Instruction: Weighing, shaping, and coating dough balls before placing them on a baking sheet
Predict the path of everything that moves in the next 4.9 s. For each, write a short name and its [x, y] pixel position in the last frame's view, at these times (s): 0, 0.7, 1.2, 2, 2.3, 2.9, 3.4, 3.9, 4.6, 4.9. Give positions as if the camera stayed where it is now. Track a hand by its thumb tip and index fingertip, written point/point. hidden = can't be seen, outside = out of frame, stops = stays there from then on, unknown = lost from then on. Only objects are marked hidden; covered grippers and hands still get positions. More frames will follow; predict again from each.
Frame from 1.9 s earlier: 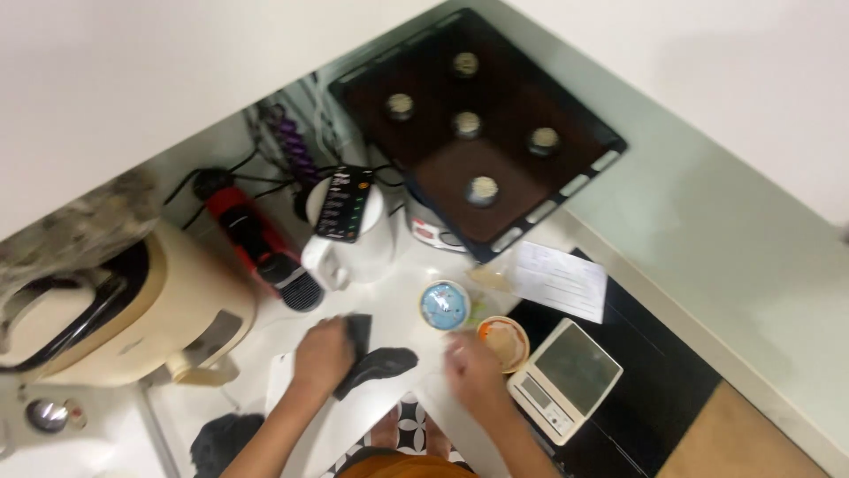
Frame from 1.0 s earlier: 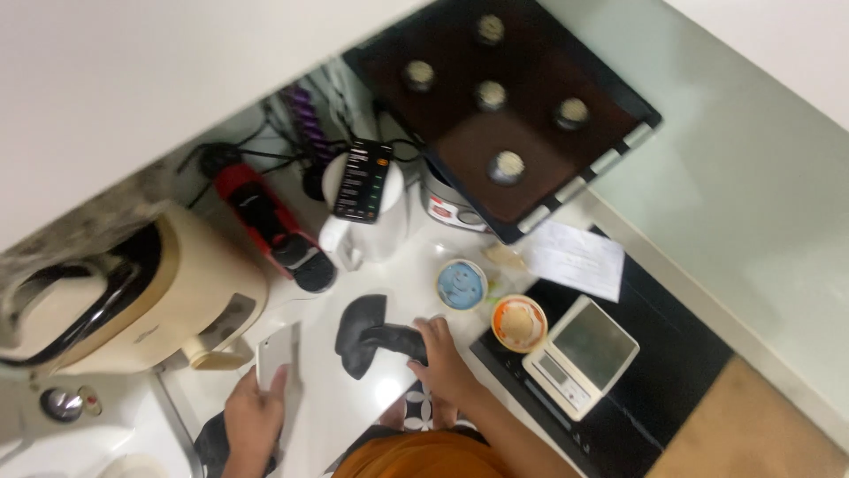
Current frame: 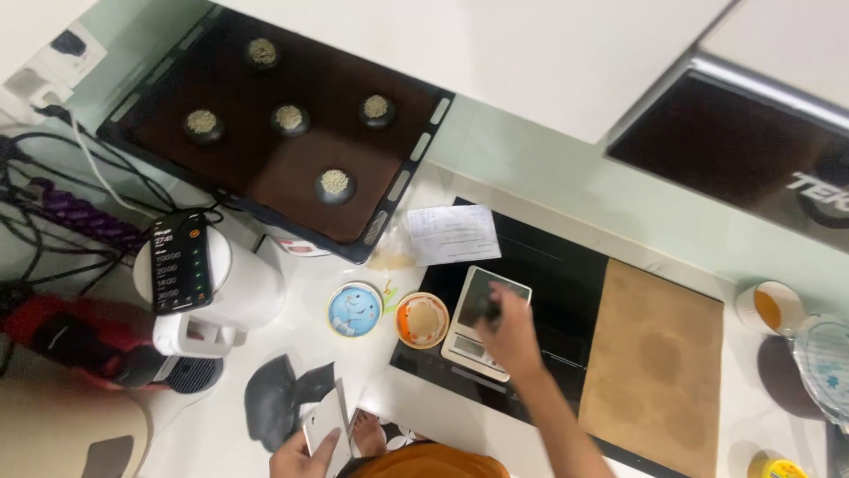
white dough scraper: [326, 425] [318, 426] [328, 415] [335, 409] [327, 402] [333, 388] [331, 405] [335, 394] [331, 368] [328, 394]
long strip of black dough: [313, 386] [314, 384] [329, 381] [320, 373] [320, 373] [321, 373] [322, 372] [321, 364] [331, 366] [336, 368]
left hand: [334, 428]/[329, 434] [317, 412]/[303, 414] [327, 408]/[313, 410] [333, 403]/[312, 394] [326, 397]/[311, 390] [328, 378]/[311, 376] [332, 402]/[316, 393] [335, 389]/[320, 384] [338, 376]/[326, 369] [324, 388]/[307, 385]
right hand: [478, 325]/[485, 291] [332, 398]/[327, 362] [350, 382]/[347, 374] [471, 322]/[475, 304] [428, 343]/[419, 338] [357, 381]/[349, 370] [359, 382]/[350, 363] [449, 331]/[445, 319] [352, 381]/[340, 367] [364, 389]/[352, 379]

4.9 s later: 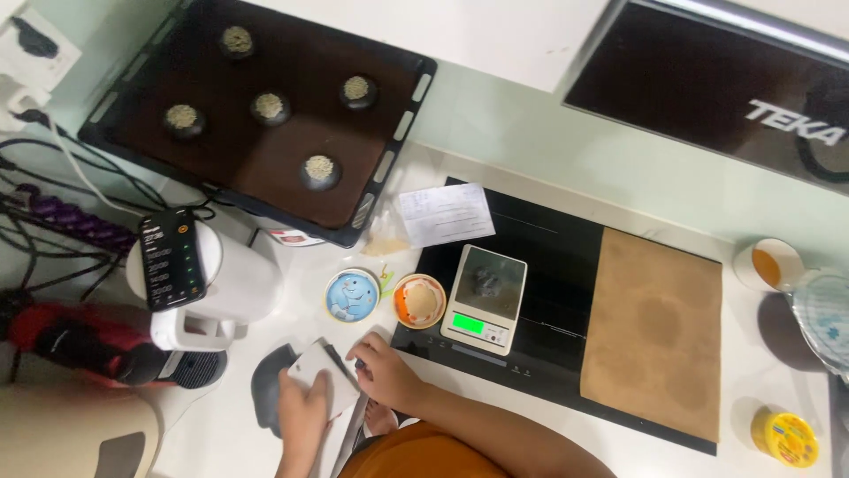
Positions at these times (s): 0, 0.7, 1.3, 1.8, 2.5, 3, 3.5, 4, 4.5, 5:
white dough scraper: [325, 377] [321, 382] [326, 350] [322, 383] [310, 383] [319, 380] [325, 379] [335, 376] [289, 378] [288, 380]
long strip of black dough: [332, 352] [325, 357] [325, 357] [325, 357] [325, 357] [324, 355] [321, 354] [318, 357] [320, 367] [320, 367]
left hand: [321, 372]/[305, 372] [323, 386]/[314, 385] [334, 361]/[322, 356] [322, 383]/[313, 383] [314, 379]/[302, 378] [323, 383]/[310, 388] [329, 381]/[316, 384] [340, 381]/[331, 383] [291, 375]/[263, 379] [282, 368]/[268, 374]
right hand: [361, 371]/[349, 362] [488, 285]/[492, 266] [352, 372]/[342, 365] [424, 319]/[421, 311] [361, 372]/[361, 362] [346, 375]/[341, 353] [352, 370]/[348, 363] [354, 372]/[349, 363] [479, 288]/[480, 281] [398, 336]/[392, 329]

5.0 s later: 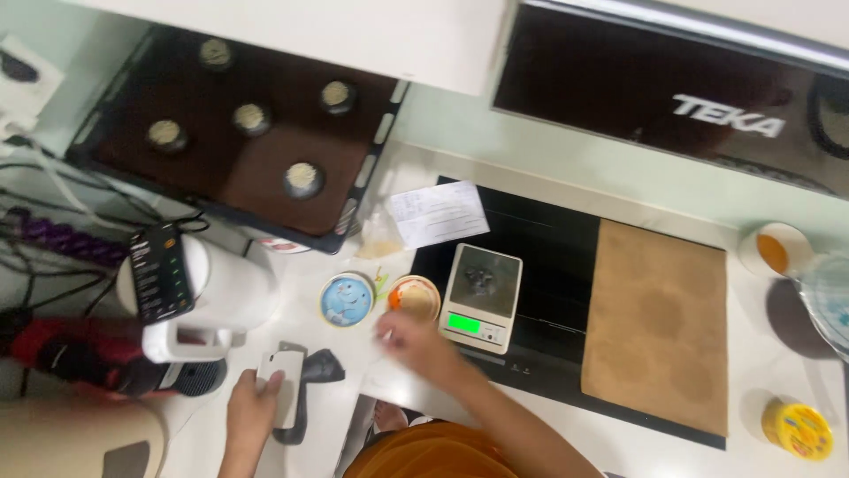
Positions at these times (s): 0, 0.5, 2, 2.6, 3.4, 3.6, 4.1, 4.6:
white dough scraper: [281, 385] [266, 408] hidden [265, 401] stops
black dough ball: [480, 281] [480, 281] [317, 331] [324, 334] [439, 372] [447, 385] [455, 373] [459, 381]
blue cartoon bowl: [346, 299] [346, 299] [341, 300] [345, 303] [354, 316] stops
orange bowl of sesame seeds: [414, 300] [414, 300] [411, 303] [420, 279] [437, 285] stops
left hand: [277, 373]/[265, 379] [261, 406]/[241, 412] [318, 318]/[320, 288] [324, 322]/[337, 299] [470, 374]/[452, 341] [463, 341]/[425, 337] [476, 354]/[429, 335] [483, 394]/[478, 377]
right hand: [388, 338]/[381, 331] [419, 306]/[410, 296] [417, 328]/[437, 271] [411, 307]/[424, 248] [484, 301]/[399, 287] [507, 300]/[407, 271] [509, 312]/[391, 296] [542, 312]/[416, 281]

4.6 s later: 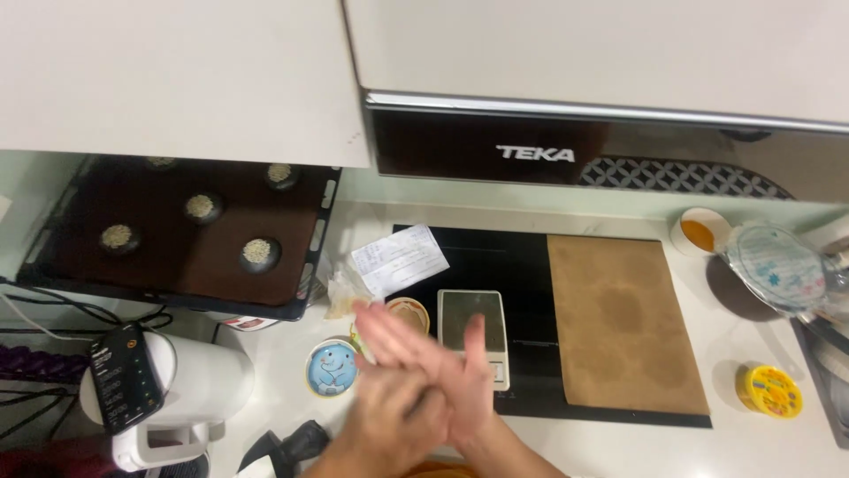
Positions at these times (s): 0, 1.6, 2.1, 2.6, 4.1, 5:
black dough ball: [419, 400] [390, 409] [394, 402] [398, 395] [393, 398] [398, 409]
left hand: [445, 407]/[438, 394] [423, 411]/[420, 408] [467, 405]/[458, 413] [445, 390]/[434, 386] [433, 410]/[428, 396] [427, 403]/[427, 399]
right hand: [475, 319]/[363, 316] [444, 336]/[339, 337] [449, 340]/[342, 342] [451, 336]/[341, 341] [461, 334]/[349, 333] [446, 343]/[342, 342]

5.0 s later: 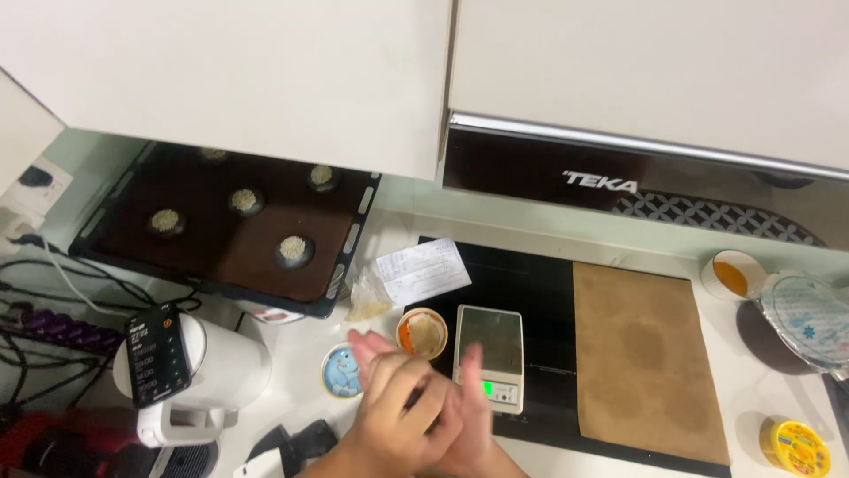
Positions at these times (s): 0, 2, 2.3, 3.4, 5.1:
left hand: [447, 401]/[446, 397] [476, 427]/[476, 425] [460, 419]/[460, 417] [460, 398]/[447, 376] [468, 416]/[446, 370]
right hand: [474, 343]/[372, 331] [480, 339]/[370, 331] [481, 333]/[370, 327] [465, 371]/[435, 392] [471, 322]/[363, 327]

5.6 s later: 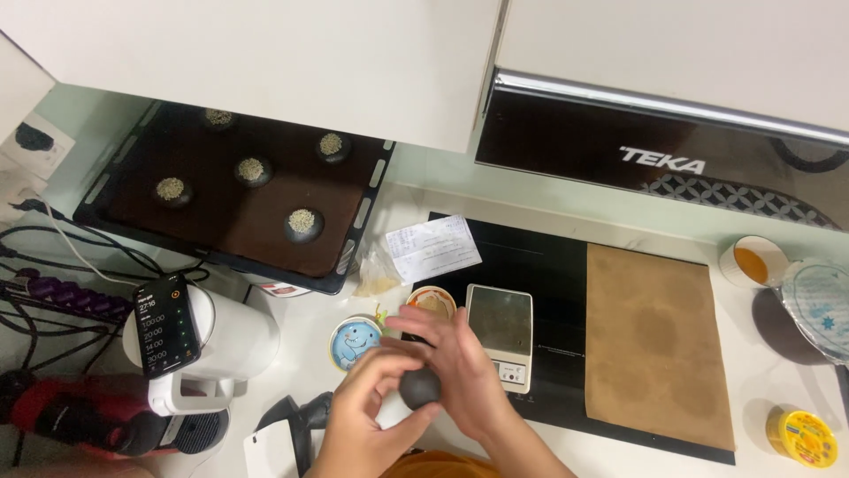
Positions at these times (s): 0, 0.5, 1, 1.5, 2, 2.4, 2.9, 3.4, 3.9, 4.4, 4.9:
black dough ball: [421, 388] [414, 377] [424, 379] stops
left hand: [435, 406]/[424, 368] [428, 405]/[416, 355] [416, 392]/[417, 376] [404, 380]/[419, 380] [419, 379]/[416, 364] [447, 409]/[418, 350] [418, 381]/[420, 372] [410, 378]/[419, 375] [414, 378]/[412, 359] [433, 395]/[409, 342] [428, 391]/[414, 350]
right hand: [459, 312]/[392, 329] [430, 371]/[409, 351] [433, 375]/[409, 358] [442, 369]/[397, 358] [444, 380]/[410, 350] [446, 379]/[425, 349] [440, 369]/[408, 353] [446, 361]/[402, 351] [437, 379]/[408, 347] [432, 383]/[423, 350] [435, 378]/[416, 349]

